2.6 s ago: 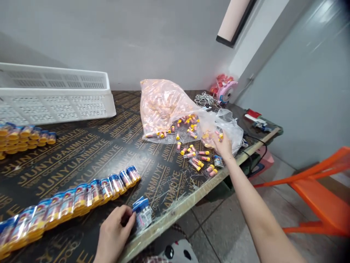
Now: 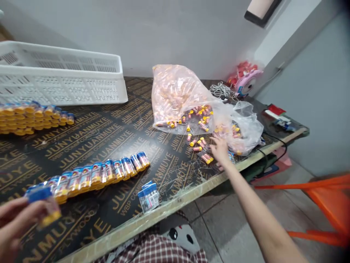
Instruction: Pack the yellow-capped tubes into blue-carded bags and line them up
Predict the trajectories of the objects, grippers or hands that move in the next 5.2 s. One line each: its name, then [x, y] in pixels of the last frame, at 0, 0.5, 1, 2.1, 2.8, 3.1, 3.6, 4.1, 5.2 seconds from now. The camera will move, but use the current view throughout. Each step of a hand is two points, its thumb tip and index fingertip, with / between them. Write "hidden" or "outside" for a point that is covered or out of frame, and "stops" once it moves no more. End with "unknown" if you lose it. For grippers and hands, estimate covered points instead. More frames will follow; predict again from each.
yellow-capped pink tube: hidden [24, 204] [15, 208] stops
blue-carded clear bag: hidden [27, 197] [17, 205] stops
yellow-capped pink tube: hidden hidden [205, 162] [167, 185] [152, 192] [146, 199] [145, 201] [143, 199] [143, 205]
blue-carded clear bag: hidden hidden [146, 198] [148, 196] [135, 189] [133, 190] [132, 191] [131, 190] [136, 196]
yellow-capped pink tube: hidden hidden [206, 164] hidden [173, 179] stops

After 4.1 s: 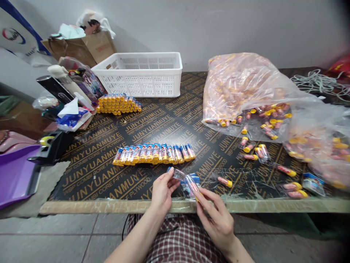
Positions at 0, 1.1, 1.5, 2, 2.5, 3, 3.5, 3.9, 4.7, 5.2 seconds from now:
yellow-capped pink tube: [193, 186] [192, 192] [195, 199] [193, 200] [118, 156] stops
blue-carded clear bag: [179, 175] [184, 181] [193, 191] [191, 192] [119, 152] stops
yellow-capped pink tube: [225, 181] [225, 181] [225, 181] [225, 181] [225, 181] [225, 181] [225, 179] [213, 179] [201, 186] [194, 192]
blue-carded clear bag: hidden hidden hidden hidden hidden [190, 187] [190, 187] [190, 185] [183, 175] [191, 185]
left hand: [174, 168]/[173, 173] [187, 177]/[183, 174] [197, 191]/[196, 191] [196, 192]/[194, 192] [126, 150]/[124, 151] [135, 153]/[135, 156] [184, 181]/[182, 182] [186, 178]/[180, 178] [177, 167]/[177, 172] [197, 185]/[194, 178]
right hand: [202, 204]/[197, 193] [202, 200]/[194, 191] [200, 209]/[197, 179] [197, 209]/[196, 179] [200, 190]/[209, 164] [227, 178]/[227, 169] [224, 182]/[224, 178] [218, 186]/[217, 179] [209, 199]/[205, 187] [203, 199]/[202, 178]

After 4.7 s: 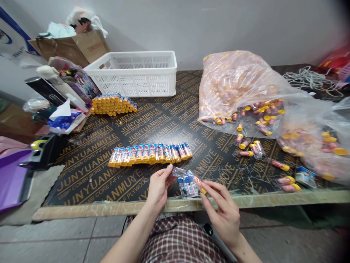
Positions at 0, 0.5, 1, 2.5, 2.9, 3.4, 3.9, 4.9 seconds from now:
yellow-capped pink tube: [198, 184] [191, 190] [196, 194] [114, 158] stops
blue-carded clear bag: [180, 174] [188, 184] [194, 187] [114, 157] stops
yellow-capped pink tube: hidden hidden hidden [220, 172] [219, 172] [215, 174] [200, 178] [196, 195]
blue-carded clear bag: hidden hidden hidden [190, 186] [190, 186] [189, 184] [178, 171] [194, 188]
left hand: [174, 166]/[174, 171] [194, 184]/[191, 177] [199, 187]/[198, 189] [185, 182]/[183, 179] [183, 180]/[183, 181] [184, 176]/[180, 177] [174, 167]/[173, 170] [198, 187]/[195, 189]
right hand: [206, 197]/[201, 185] [200, 197]/[198, 177] [202, 205]/[197, 174] [217, 176]/[215, 162] [212, 174]/[212, 163] [216, 175]/[214, 165] [208, 191]/[206, 182] [202, 207]/[195, 173]

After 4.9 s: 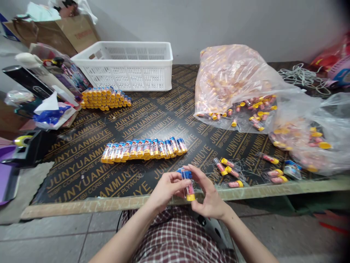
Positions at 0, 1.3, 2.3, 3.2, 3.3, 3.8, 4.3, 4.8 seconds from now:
yellow-capped pink tube: [189, 188] [183, 143] [180, 145] [180, 145] [180, 145] [180, 145] [180, 145] hidden
blue-carded clear bag: [188, 182] [181, 142] [180, 144] [180, 144] [180, 144] [180, 144] [180, 144] hidden
yellow-capped pink tube: [220, 167] hidden [215, 172] [180, 182] [181, 184] [187, 185] [187, 183] [179, 142]
blue-carded clear bag: hidden [184, 179] [174, 169] [174, 172] [175, 174] [184, 178] [184, 178] [177, 140]
left hand: [192, 181]/[190, 183] [175, 174]/[175, 177] [172, 165]/[171, 168] [179, 170]/[173, 164] [179, 171]/[175, 164] [188, 177]/[188, 179] [188, 175]/[187, 177] [177, 174]/[176, 175]
right hand: [195, 199]/[189, 168] [184, 153]/[177, 131] [210, 165]/[206, 155] [188, 191]/[188, 161] [192, 191]/[187, 165] [193, 192]/[185, 162] [193, 192]/[188, 160] [182, 149]/[176, 126]

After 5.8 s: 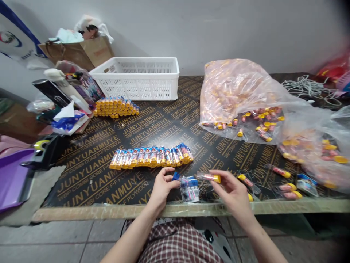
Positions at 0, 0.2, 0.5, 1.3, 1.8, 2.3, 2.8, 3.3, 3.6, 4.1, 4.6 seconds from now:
yellow-capped pink tube: [211, 178] [199, 181] [198, 183] [191, 197] [193, 199] [179, 154] [185, 154] stops
blue-carded clear bag: [181, 180] [179, 176] [177, 175] [189, 187] [191, 192] [178, 152] [185, 152] stops
yellow-capped pink tube: [246, 180] [246, 180] [246, 180] [246, 180] [246, 180] [246, 180] [224, 179] [204, 177] [197, 182] [186, 187] [190, 199]
blue-carded clear bag: hidden hidden hidden hidden hidden [190, 190] [190, 190] [179, 178] [175, 175] [172, 176] [188, 189]
left hand: [182, 181]/[176, 173] [177, 174]/[175, 174] [173, 170]/[173, 174] [192, 187]/[191, 184] [196, 193]/[196, 193] [183, 184]/[183, 182] [182, 186]/[182, 189] [180, 180]/[174, 172] [174, 171]/[173, 174] [175, 171]/[176, 173] [194, 194]/[194, 194]
right hand: [213, 181]/[212, 172] [206, 190]/[204, 181] [205, 195]/[202, 185] [199, 203]/[197, 177] [200, 211]/[192, 177] [183, 161]/[172, 141] [231, 169]/[225, 155] [211, 182]/[208, 175] [205, 194]/[204, 186] [198, 200]/[192, 194] [196, 203]/[190, 175]

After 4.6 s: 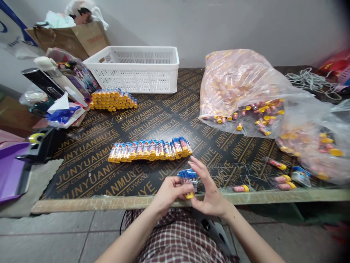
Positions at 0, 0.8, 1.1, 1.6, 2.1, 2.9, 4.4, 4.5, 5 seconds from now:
yellow-capped pink tube: [189, 190] [187, 188] [184, 186] [172, 148] [177, 148] [177, 148] [177, 148] [177, 148] hidden
blue-carded clear bag: [186, 181] [185, 182] [183, 180] [171, 146] [177, 145] [177, 145] [177, 145] [177, 145] hidden
yellow-capped pink tube: [241, 188] [241, 188] [241, 188] [241, 188] [242, 189] [192, 175] [183, 186] [182, 185] [186, 140]
blue-carded clear bag: hidden hidden hidden [189, 182] [189, 182] [170, 168] [181, 180] [180, 179] [184, 139]
left hand: [193, 185]/[193, 186] [189, 182]/[190, 180] [184, 177]/[187, 178] [179, 178]/[180, 178] [180, 179]/[179, 182] [166, 163]/[166, 167] [187, 182]/[186, 176] [185, 180]/[184, 174] [183, 179]/[182, 177]
right hand: [195, 194]/[190, 167] [194, 197]/[186, 165] [192, 193]/[184, 163] [173, 155]/[162, 133] [237, 187]/[241, 187] [201, 185]/[198, 174] [191, 196]/[181, 165] [190, 194]/[179, 163] [183, 148]/[178, 124]

